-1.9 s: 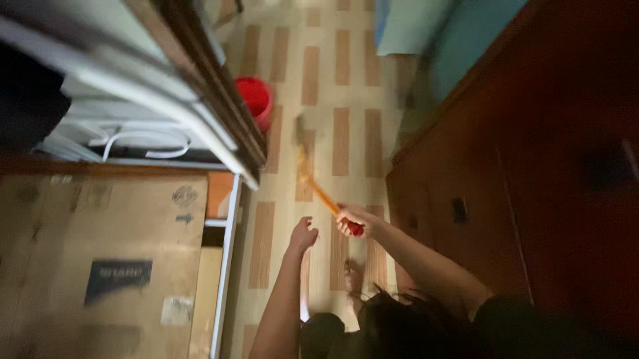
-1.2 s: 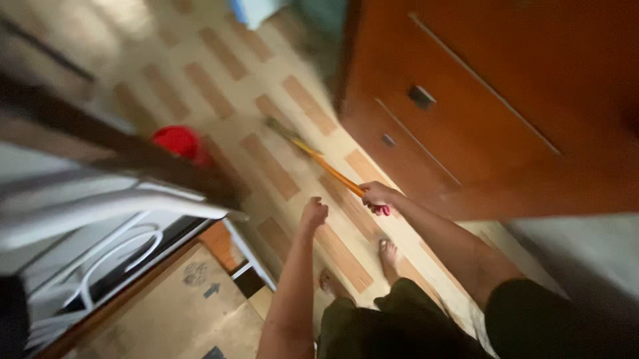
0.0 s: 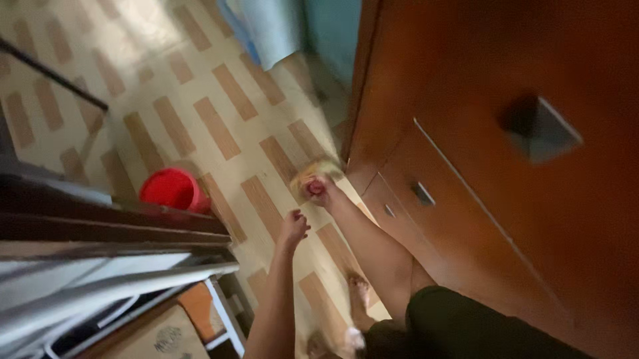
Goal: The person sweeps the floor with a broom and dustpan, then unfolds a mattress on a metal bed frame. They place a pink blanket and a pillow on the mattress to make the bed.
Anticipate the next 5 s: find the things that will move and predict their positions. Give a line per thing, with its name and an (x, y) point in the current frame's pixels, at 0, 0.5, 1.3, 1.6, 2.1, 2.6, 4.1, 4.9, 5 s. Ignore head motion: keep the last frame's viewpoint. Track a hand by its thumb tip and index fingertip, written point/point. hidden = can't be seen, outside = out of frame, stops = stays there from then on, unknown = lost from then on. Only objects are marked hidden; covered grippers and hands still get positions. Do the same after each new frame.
broom with orange handle: (315, 183) (276, 217) (271, 178) (280, 165) (214, 147) (242, 134) (360, 320) (339, 270) (334, 279)
left hand: (303, 217)/(299, 211) (298, 223)/(300, 222) (267, 184)/(263, 182) (263, 172)/(261, 170) (240, 158)/(238, 158) (241, 162)/(240, 162) (429, 263)/(431, 262) (400, 248)/(427, 237) (398, 254)/(425, 245)
right hand: (308, 176)/(316, 177) (315, 227)/(311, 234) (307, 187)/(309, 191) (304, 170)/(307, 172) (255, 153)/(255, 157) (268, 145)/(265, 148) (347, 358)/outside (322, 306)/(319, 307) (324, 336)/(321, 337)

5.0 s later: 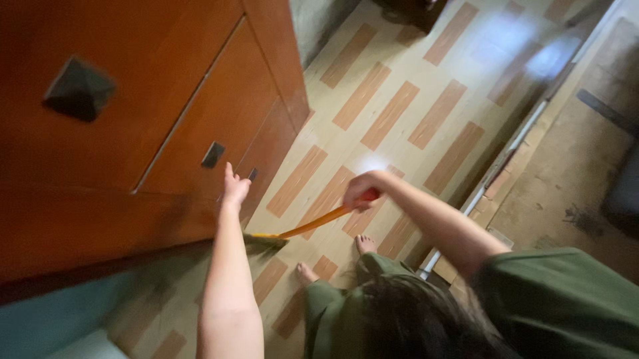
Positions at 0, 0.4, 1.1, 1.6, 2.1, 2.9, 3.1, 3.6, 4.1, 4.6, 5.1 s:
broom with orange handle: (302, 229) (393, 143) (404, 251) (428, 252) (382, 258) (293, 264) (290, 268) (381, 292) (328, 282) (316, 282) (290, 267)
left hand: (248, 184)/(227, 165) (294, 172)/(279, 148) (319, 179)/(305, 152) (347, 224)/(346, 199) (348, 224)/(347, 201) (274, 239)/(273, 217) (278, 239)/(278, 217) (295, 259)/(298, 237) (301, 282)/(305, 259) (280, 301)/(284, 277) (281, 299)/(285, 277)
right hand: (353, 210)/(355, 212) (399, 183)/(401, 187) (475, 301)/(470, 292) (397, 289)/(398, 290) (431, 315)/(425, 306) (290, 304)/(292, 313) (320, 314)/(321, 319) (352, 325)/(351, 323) (362, 352)/(360, 347) (295, 311)/(295, 310) (326, 309)/(324, 312)

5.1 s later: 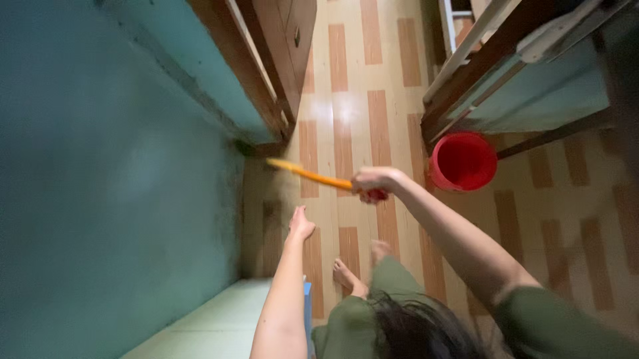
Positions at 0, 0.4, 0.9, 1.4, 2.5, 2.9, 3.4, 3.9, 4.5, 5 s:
broom with orange handle: (308, 175) (305, 177) (363, 176) (348, 231) (321, 206) (309, 182) (239, 220) (204, 239) (189, 246) (189, 246)
left hand: (311, 222)/(304, 205) (304, 230)/(295, 215) (327, 221)/(319, 203) (345, 239)/(349, 228) (327, 234)/(312, 202) (309, 174)/(300, 159) (224, 199)/(221, 194) (171, 195)/(169, 191) (258, 179)/(262, 172) (313, 135)/(318, 124)
right hand: (356, 190)/(356, 194) (317, 224)/(322, 228) (408, 220)/(408, 221) (375, 263)/(376, 265) (373, 217)/(364, 215) (289, 160)/(285, 179) (210, 183)/(208, 188) (195, 186)/(195, 184) (277, 161)/(277, 157) (437, 135)/(432, 132)

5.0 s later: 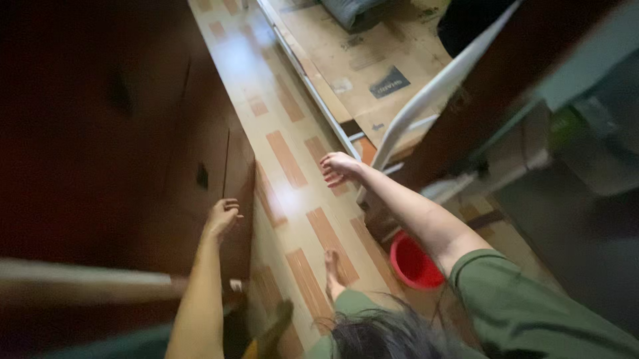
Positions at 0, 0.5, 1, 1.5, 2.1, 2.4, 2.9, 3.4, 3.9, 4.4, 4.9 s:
blue quilted mattress with letters: (357, 10) (357, 10) (357, 10) (357, 10) (357, 10) (357, 10) (357, 10) (357, 10) (356, 8) (353, 7) outside
left hand: (234, 212)/(235, 202) (283, 179)/(285, 173) (280, 110)/(280, 109) (272, 61)/(271, 60) (275, 43)/(275, 43) (292, 30)/(294, 30) (324, 35)/(325, 35) (342, 42)/(344, 41) (344, 46)/(346, 47) (345, 55)/(346, 56) (323, 9)/(338, 18)
right hand: (324, 165)/(321, 165) (341, 153)/(338, 151) (338, 100)/(334, 101) (349, 65)/(347, 66) (335, 35)/(335, 36) (339, 33)/(345, 34) (354, 46)/(371, 51) (375, 55)/(393, 63) (378, 54)/(394, 64) (375, 48)/(386, 60) outside/(339, 5)

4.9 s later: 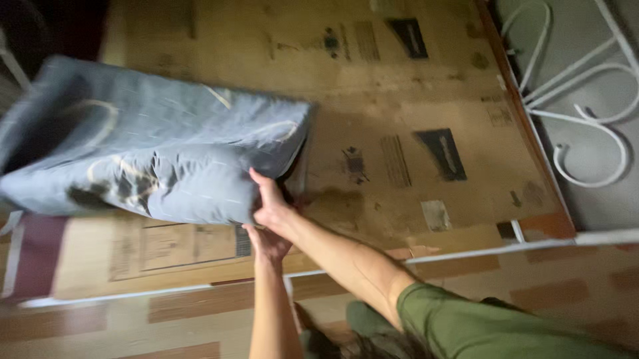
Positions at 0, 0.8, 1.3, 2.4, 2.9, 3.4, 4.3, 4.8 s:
blue quilted mattress with letters: (165, 150) (120, 155) (153, 173) (183, 12) (380, 35) (329, 131) (281, 130) (238, 109)
left hand: (238, 221)/(273, 200) (152, 239)/(171, 220) (198, 236)/(200, 235) outside (315, 75)/(310, 64) (277, 200)/(271, 197) (187, 194)/(158, 189) (171, 138)/(174, 135)
right hand: (251, 172)/(244, 180) (253, 163)/(245, 170) (254, 170)/(238, 200) outside (457, 93)/(458, 101) (361, 188)/(371, 185) (228, 240)/(236, 199) (213, 210)/(223, 168)

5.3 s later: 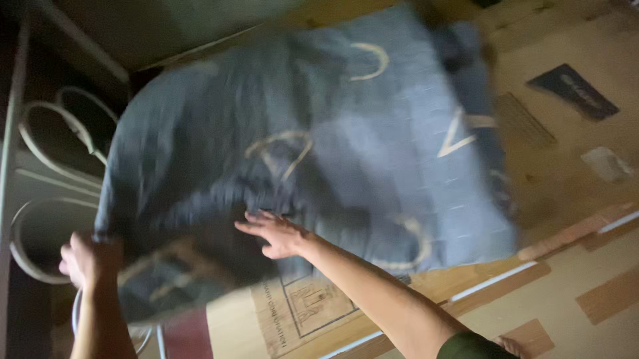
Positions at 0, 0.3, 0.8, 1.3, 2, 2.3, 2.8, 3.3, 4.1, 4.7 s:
blue quilted mattress with letters: (300, 160) (304, 181) (329, 163) (340, 170) (360, 160) (372, 161) (365, 173) (441, 118) (551, 80) (492, 110)
left hand: (130, 223)/(107, 219) (271, 212)/(269, 199) (495, 192)/(490, 174) (473, 161)/(457, 165) (496, 164)/(491, 137) (489, 149)/(467, 124) (450, 146)/(428, 139) (525, 104)/(479, 93) outside (612, 172)/(626, 140)
right hand: (269, 246)/(240, 222) (372, 204)/(357, 185) (484, 193)/(488, 192) (498, 151)/(488, 149) (497, 159)/(495, 142) (491, 143)/(498, 123) (495, 125)/(492, 128) (622, 82)/(622, 84) outside outside

